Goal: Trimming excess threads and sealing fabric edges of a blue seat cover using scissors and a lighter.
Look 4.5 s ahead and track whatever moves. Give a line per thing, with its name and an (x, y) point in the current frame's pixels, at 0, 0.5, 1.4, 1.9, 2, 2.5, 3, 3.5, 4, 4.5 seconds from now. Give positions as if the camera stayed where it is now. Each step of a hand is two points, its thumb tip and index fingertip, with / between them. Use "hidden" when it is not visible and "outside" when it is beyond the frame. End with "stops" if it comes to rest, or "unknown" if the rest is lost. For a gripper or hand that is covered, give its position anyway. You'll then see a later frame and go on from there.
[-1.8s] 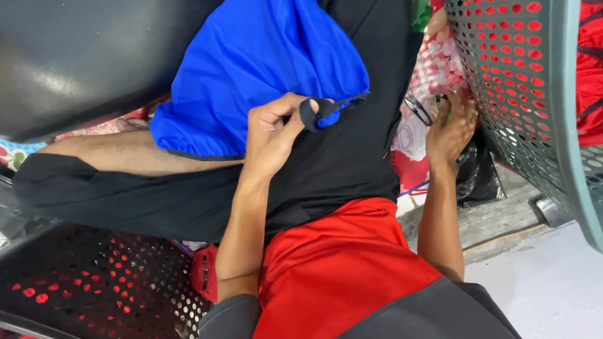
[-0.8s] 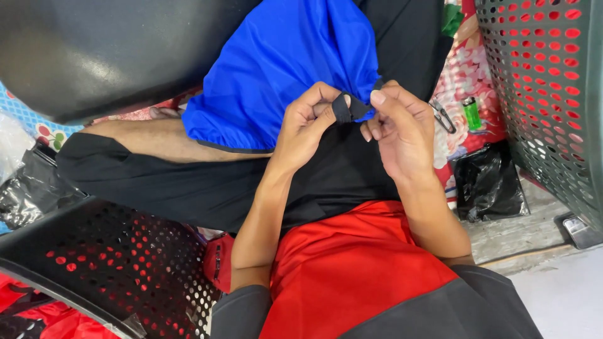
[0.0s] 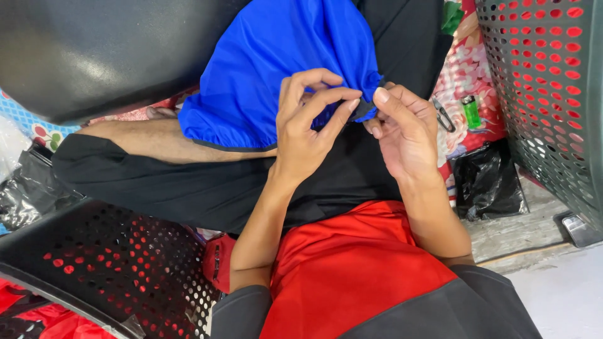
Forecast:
black thread snips: (444, 117) (444, 117) (444, 117) (444, 117) (442, 117) (436, 116) (454, 125) (364, 140) (365, 135) (365, 134)
left hand: (356, 96)/(357, 89) (362, 111)/(363, 93) (354, 101)/(357, 101) (351, 102)/(354, 106) (350, 103)/(354, 106) (354, 100)/(360, 105) (352, 104)/(356, 103) (346, 99)/(352, 101) stops
right hand: (380, 94)/(379, 111) (377, 93)/(378, 112) (372, 92)/(374, 106) (395, 93)/(376, 104) (430, 94)/(405, 104) (428, 115)/(437, 106) (466, 114)/(477, 113) (366, 142)/(354, 125) (367, 131)/(353, 119) (366, 128)/(354, 117)

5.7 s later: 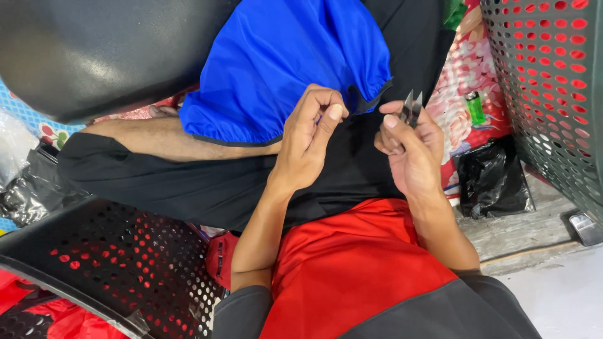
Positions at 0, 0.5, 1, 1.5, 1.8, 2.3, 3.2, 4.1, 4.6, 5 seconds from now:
black thread snips: (408, 115) (506, 120) (417, 122) (404, 101) (401, 102) (398, 103) (398, 102) (398, 102) (418, 87) (414, 90)
left hand: (336, 105)/(345, 112) (412, 230)/(420, 208) (362, 113)/(365, 106) (356, 107)/(359, 106) (357, 107)/(356, 102) (347, 101)/(352, 105) (348, 103)/(348, 103) (347, 106)/(347, 104) (395, 192)/(378, 191) (360, 109)/(339, 91)
right hand: (388, 121)/(382, 109) (474, 115)/(481, 107) (387, 107)/(384, 101) (381, 97)/(377, 103) (378, 98)/(375, 106) (372, 100)/(371, 108) (374, 99)/(371, 103) (374, 97)/(370, 104) (392, 92)/(395, 92) (393, 95)/(393, 96)

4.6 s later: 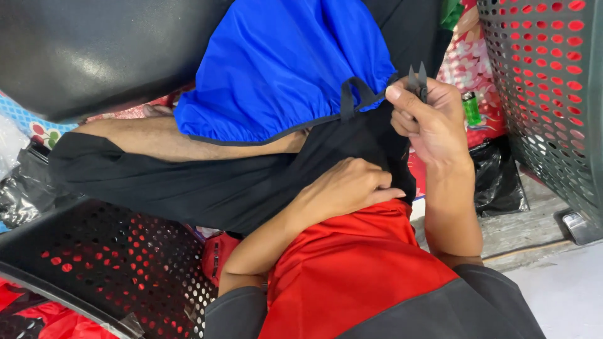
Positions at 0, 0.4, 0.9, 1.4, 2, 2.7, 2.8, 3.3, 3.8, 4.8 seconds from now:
blue seat cover with black trim: (287, 70) (289, 68) (288, 70) (287, 71) (287, 71) (285, 63) (285, 60) (279, 47) (288, 50) (284, 50)
black thread snips: (416, 87) (413, 90) (409, 90) (404, 114) (454, 98) (443, 106) stops
green lighter: (472, 109) (472, 109) (472, 109) (472, 109) (472, 109) (472, 109) (472, 109) (472, 109) (479, 116) (340, 180)
left hand: (394, 192)/(377, 191) (359, 109)/(338, 91) (362, 108)/(349, 113) (362, 109)/(356, 112) (360, 110)/(354, 112) (358, 115)/(352, 108) (350, 105)/(347, 97) (327, 67)/(326, 59) (359, 97)/(356, 81) (369, 103)/(368, 89)
right hand: (391, 91)/(393, 92) (391, 94)/(391, 96) (392, 94)/(395, 100) (382, 115)/(384, 109) (459, 94)/(444, 89) (457, 127)/(479, 120) (462, 132)/(472, 129) (466, 125)/(497, 116) (465, 120)/(487, 110) (421, 88)/(384, 102)

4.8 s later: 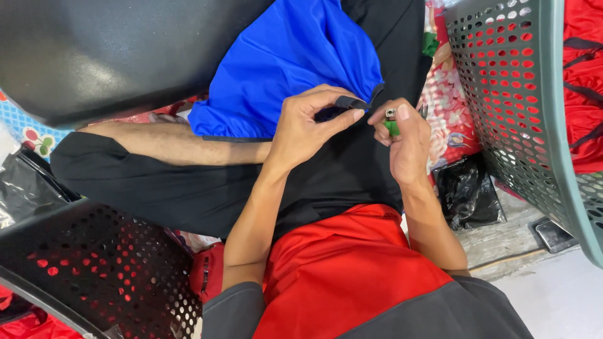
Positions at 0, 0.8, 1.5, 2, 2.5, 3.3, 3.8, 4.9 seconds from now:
blue seat cover with black trim: (287, 68) (286, 70) (291, 76) (293, 75) (289, 71) (294, 76) (289, 77) (287, 81)
green lighter: (392, 122) (393, 115) (394, 127) (391, 125) (409, 133) (404, 147) (400, 146) (405, 112)
left hand: (360, 116)/(360, 104) (361, 121)/(362, 114) (368, 120)/(365, 118) (369, 123)/(365, 123) (372, 120)/(366, 120) (372, 109)/(371, 116) (367, 116)/(368, 112) (369, 129)/(372, 106)
right hand: (403, 105)/(371, 117) (399, 102)/(376, 97) (405, 114)/(378, 131) (399, 111)/(371, 132) (418, 126)/(393, 119) (412, 135)/(398, 116) (409, 123)/(383, 135) (390, 105)/(390, 110)

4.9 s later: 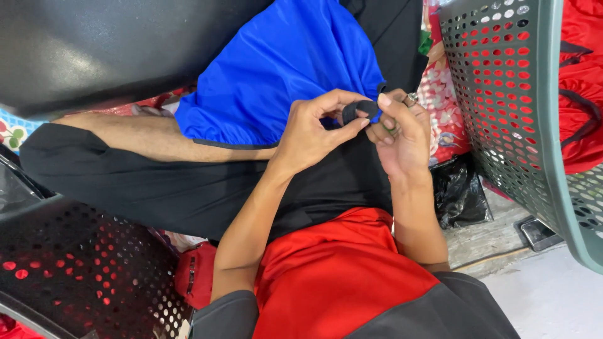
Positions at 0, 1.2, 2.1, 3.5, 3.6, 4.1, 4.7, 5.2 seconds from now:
blue seat cover with black trim: (281, 72) (285, 69) (285, 71) (286, 72) (286, 71) (289, 73) (275, 68) (256, 67)
green lighter: (405, 105) (401, 124) (417, 120) (408, 128) (401, 138) (424, 168) (408, 142) (360, 114)
left hand: (364, 124)/(368, 100) (375, 108)/(375, 99) (374, 104)/(369, 105) (371, 108)/(370, 101) (371, 108)/(369, 102) (370, 122)/(367, 115) (342, 104)/(351, 102) (300, 128)/(299, 104)
right hand: (385, 99)/(385, 104) (385, 118)/(381, 105) (387, 111)/(391, 105) (425, 118)/(401, 98) (408, 133)/(403, 98) (421, 180)/(462, 131) (387, 142)/(412, 100) (335, 88)/(341, 80)

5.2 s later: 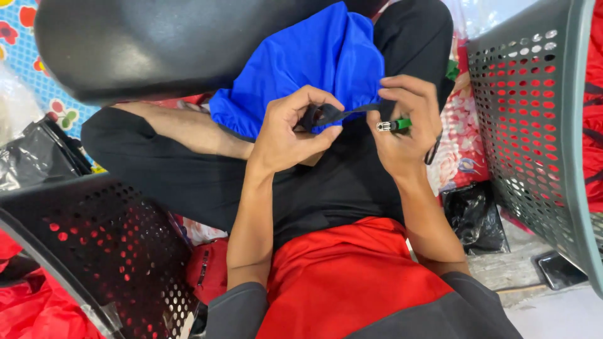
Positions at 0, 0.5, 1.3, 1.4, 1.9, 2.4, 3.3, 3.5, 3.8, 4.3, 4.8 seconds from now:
blue seat cover with black trim: (306, 72) (282, 72) (290, 76) (289, 74) (310, 81) (324, 76) (328, 69) (328, 69) (328, 69) (330, 69) (344, 71)
green lighter: (396, 124) (476, 122) (452, 143) stops
left hand: (336, 132)/(339, 109) (290, 112)/(285, 95) (291, 123)/(287, 120) (291, 123)/(292, 129) (342, 160)/(356, 153) (391, 160)/(390, 153) (395, 113)/(397, 109) (390, 112)/(392, 111) (386, 108)/(389, 108) (387, 109)/(394, 107) (405, 110)/(411, 109)
right hand: (374, 99)/(381, 93) (468, 114)/(475, 109) (330, 99)/(330, 102) (338, 99)/(343, 105) (390, 108)/(380, 99) (408, 111)/(406, 92) (403, 117)/(409, 98) (403, 114)/(409, 96) (396, 111)/(402, 106) (398, 109)/(399, 111) (429, 113)/(418, 118)

